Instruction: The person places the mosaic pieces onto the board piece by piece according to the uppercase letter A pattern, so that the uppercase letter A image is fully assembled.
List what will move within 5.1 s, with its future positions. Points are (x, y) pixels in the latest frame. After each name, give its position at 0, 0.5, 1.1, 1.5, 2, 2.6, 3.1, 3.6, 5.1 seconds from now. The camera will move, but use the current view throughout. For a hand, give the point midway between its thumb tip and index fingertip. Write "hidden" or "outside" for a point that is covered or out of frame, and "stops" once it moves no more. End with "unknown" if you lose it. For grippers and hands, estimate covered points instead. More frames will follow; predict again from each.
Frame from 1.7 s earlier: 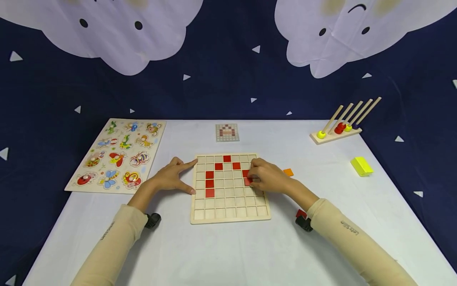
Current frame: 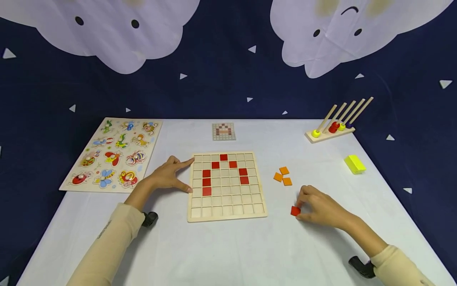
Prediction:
red square mosaic tile: (295, 211) (275, 196) (246, 189) stops
orange square mosaic tile: (278, 177) (278, 177) (278, 177) (278, 177) (275, 174) (272, 171) (228, 178) (216, 181) (216, 182)
right hand: (299, 215) (280, 198) (249, 190) (247, 191) (275, 174) (273, 174) (230, 179) (216, 183) (289, 184)

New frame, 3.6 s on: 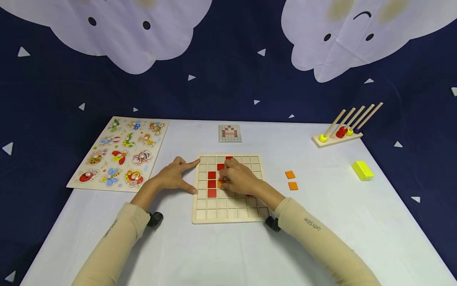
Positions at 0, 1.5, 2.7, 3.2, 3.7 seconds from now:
orange square mosaic tile: (293, 186) (292, 187) (232, 183) stops
right hand: (221, 186) (295, 189) (234, 184) (233, 182) (278, 173)

